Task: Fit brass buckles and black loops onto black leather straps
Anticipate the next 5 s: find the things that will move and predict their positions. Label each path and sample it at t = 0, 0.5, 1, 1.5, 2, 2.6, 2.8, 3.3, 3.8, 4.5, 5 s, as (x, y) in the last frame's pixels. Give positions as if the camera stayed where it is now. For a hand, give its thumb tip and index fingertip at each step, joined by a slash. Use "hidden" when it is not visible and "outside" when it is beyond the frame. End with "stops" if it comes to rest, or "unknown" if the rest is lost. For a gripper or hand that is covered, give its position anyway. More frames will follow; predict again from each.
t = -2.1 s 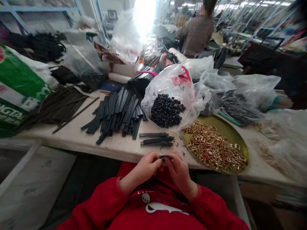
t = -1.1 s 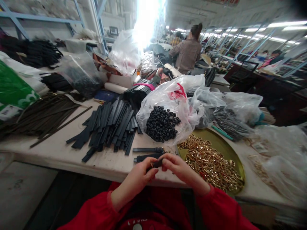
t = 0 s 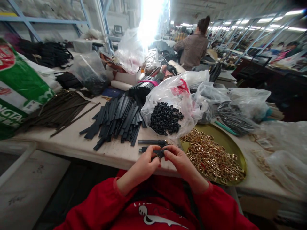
black leather strap: (158, 153) (157, 162) (160, 160) (161, 164) (166, 180) (162, 171) (159, 158) (149, 147) stops
black leather strap: hidden hidden hidden hidden hidden hidden hidden (128, 115) (154, 140) (154, 153) (161, 156)
small black loop: (163, 151) (161, 164) (160, 159) (161, 163) hidden hidden hidden hidden hidden hidden hidden
small black loop: hidden hidden hidden hidden hidden hidden hidden hidden hidden (169, 138) (171, 151)
left hand: (159, 157)/(161, 150) (159, 162)/(154, 159) (160, 160)/(159, 160) (161, 163)/(161, 164) (163, 187)/(165, 183) (159, 172)/(165, 166) (160, 163)/(163, 158) (132, 119)/(131, 117) (146, 141)/(147, 148) (156, 152)/(157, 150) (161, 161)/(161, 170)
right hand: (164, 152)/(163, 151) (161, 162)/(159, 162) (161, 155)/(163, 151) (162, 160)/(163, 160) (166, 182)/(165, 186) (164, 165)/(160, 166) (161, 157)/(156, 157) (160, 143)/(160, 144) (165, 130)/(165, 130) (170, 132)/(168, 137) (172, 149)/(170, 152)

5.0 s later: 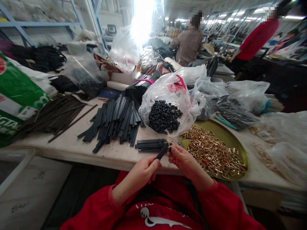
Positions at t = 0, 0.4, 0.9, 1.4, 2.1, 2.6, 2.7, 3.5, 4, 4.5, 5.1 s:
black leather strap: (160, 155) (162, 170) (168, 159) (167, 150) (154, 150) (158, 155) (157, 159) (162, 162) (163, 162) (160, 162) (161, 147)
brass buckle: hidden hidden hidden hidden (162, 158) (166, 156) (165, 154) (163, 164) (161, 167) (158, 161) (169, 147)
small black loop: (170, 149) (167, 165) hidden hidden hidden hidden hidden hidden hidden hidden hidden
left hand: (161, 161)/(161, 170) (159, 178)/(156, 188) (167, 162)/(167, 159) (165, 153)/(164, 157) (158, 156)/(159, 157) (158, 159)/(160, 163) (157, 161)/(159, 166) (161, 166)/(161, 171) (162, 168)/(162, 172) (159, 165)/(158, 170) (160, 150)/(161, 150)
right hand: (171, 148)/(170, 151) (167, 166)/(167, 166) (164, 161)/(166, 161) (190, 132)/(188, 131) (162, 163)/(161, 148) (165, 158)/(165, 155) (167, 155)/(166, 153) (166, 158)/(164, 164) (167, 160)/(166, 166) (162, 164)/(163, 165) (171, 132)/(169, 136)

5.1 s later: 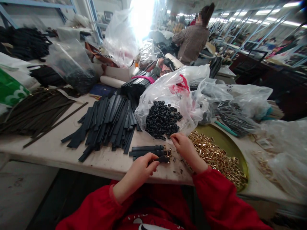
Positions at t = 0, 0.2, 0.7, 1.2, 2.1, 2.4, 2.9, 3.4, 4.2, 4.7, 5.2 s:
black leather strap: (159, 159) (158, 156) (157, 166) (158, 176) (156, 173) (160, 182) (158, 192) (158, 200) (145, 153) (145, 154) hidden
black leather strap: hidden hidden hidden hidden hidden hidden hidden hidden hidden (117, 122) (135, 165)
brass buckle: (168, 159) (168, 154) (162, 165) (154, 179) hidden hidden hidden hidden hidden hidden hidden
small black loop: hidden (170, 135) (160, 167) (162, 184) (158, 174) hidden hidden hidden hidden hidden hidden
left hand: (158, 163)/(159, 162) (156, 157)/(156, 159) (159, 172)/(157, 176) (156, 183)/(155, 174) (157, 179)/(158, 174) (158, 187)/(159, 183) (157, 201)/(154, 212) (158, 214)/outside (131, 135)/(129, 134) (123, 126)/(122, 126) (118, 166)/(116, 165)
right hand: (170, 140)/(168, 143) (171, 136)/(170, 139) (161, 170)/(162, 165) (170, 176)/(159, 180) (161, 170)/(161, 168) (160, 181)/(159, 183) (162, 190)/(161, 193) (161, 203)/(160, 205) (159, 147)/(159, 145) (162, 151)/(161, 145) (162, 170)/(164, 174)

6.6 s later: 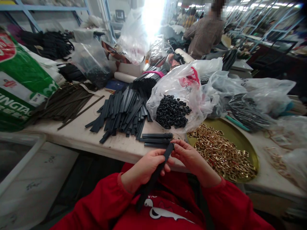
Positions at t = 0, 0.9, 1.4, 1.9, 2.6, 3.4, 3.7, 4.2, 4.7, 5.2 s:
black leather strap: (156, 174) (168, 146) (172, 144) (170, 147) (162, 145) (165, 158) (167, 161) (170, 161) (170, 162) (173, 160)
brass buckle: hidden hidden hidden (192, 136) (169, 152) (174, 155) (174, 156) (166, 160) (166, 166) (168, 160)
left hand: (169, 156)/(173, 156) (166, 150)/(169, 152) (171, 148)/(170, 153) (172, 152)/(172, 153) (166, 151)/(165, 156) (165, 161)/(167, 164) (164, 165)/(167, 167) (168, 166)/(165, 169) (168, 168)/(165, 172) (173, 166)/(165, 166)
right hand: (175, 145)/(172, 143) (187, 139)/(186, 140) (191, 135)/(190, 137) (192, 138)/(191, 141) (170, 153)/(173, 159) (178, 155)/(176, 150) (177, 157)/(175, 152) (168, 160)/(171, 165) (172, 161)/(171, 167) (172, 161)/(172, 167)

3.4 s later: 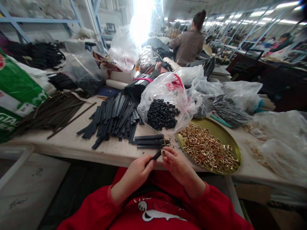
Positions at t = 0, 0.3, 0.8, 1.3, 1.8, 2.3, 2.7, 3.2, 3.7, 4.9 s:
black leather strap: (155, 157) (157, 159) (160, 159) (160, 161) (162, 158) (155, 139) (153, 144) (154, 157) (155, 160) (159, 165)
brass buckle: (163, 153) (164, 154) (156, 159) (157, 164) (158, 158) (164, 138) (160, 145) (155, 157) (154, 158) hidden
small black loop: hidden hidden hidden hidden hidden hidden (159, 139) (158, 157) (159, 163) (158, 165)
left hand: (155, 160)/(157, 163) (154, 163)/(158, 166) (158, 164)/(156, 167) (158, 166)/(156, 170) (162, 164)/(156, 165) (154, 139)/(154, 144) (154, 145)/(155, 150) (155, 160)/(158, 153) (157, 160)/(152, 159) (160, 167)/(160, 167)
right hand: (166, 153)/(165, 148) (165, 154)/(164, 150) (158, 158)/(161, 163) (162, 159)/(161, 165) (161, 158)/(162, 165) (166, 127)/(166, 129) (159, 139)/(161, 142) (159, 156)/(159, 153) (158, 160)/(157, 162) (161, 166)/(160, 167)

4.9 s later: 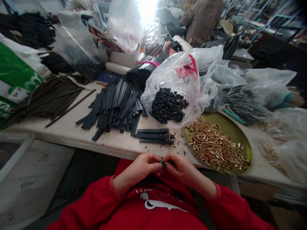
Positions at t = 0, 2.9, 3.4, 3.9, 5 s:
black leather strap: hidden hidden hidden (126, 96) (148, 142)
left hand: (164, 166)/(163, 164) (200, 184)/(203, 180) (130, 131)/(131, 130) (131, 102)/(128, 100) (154, 132)/(158, 131)

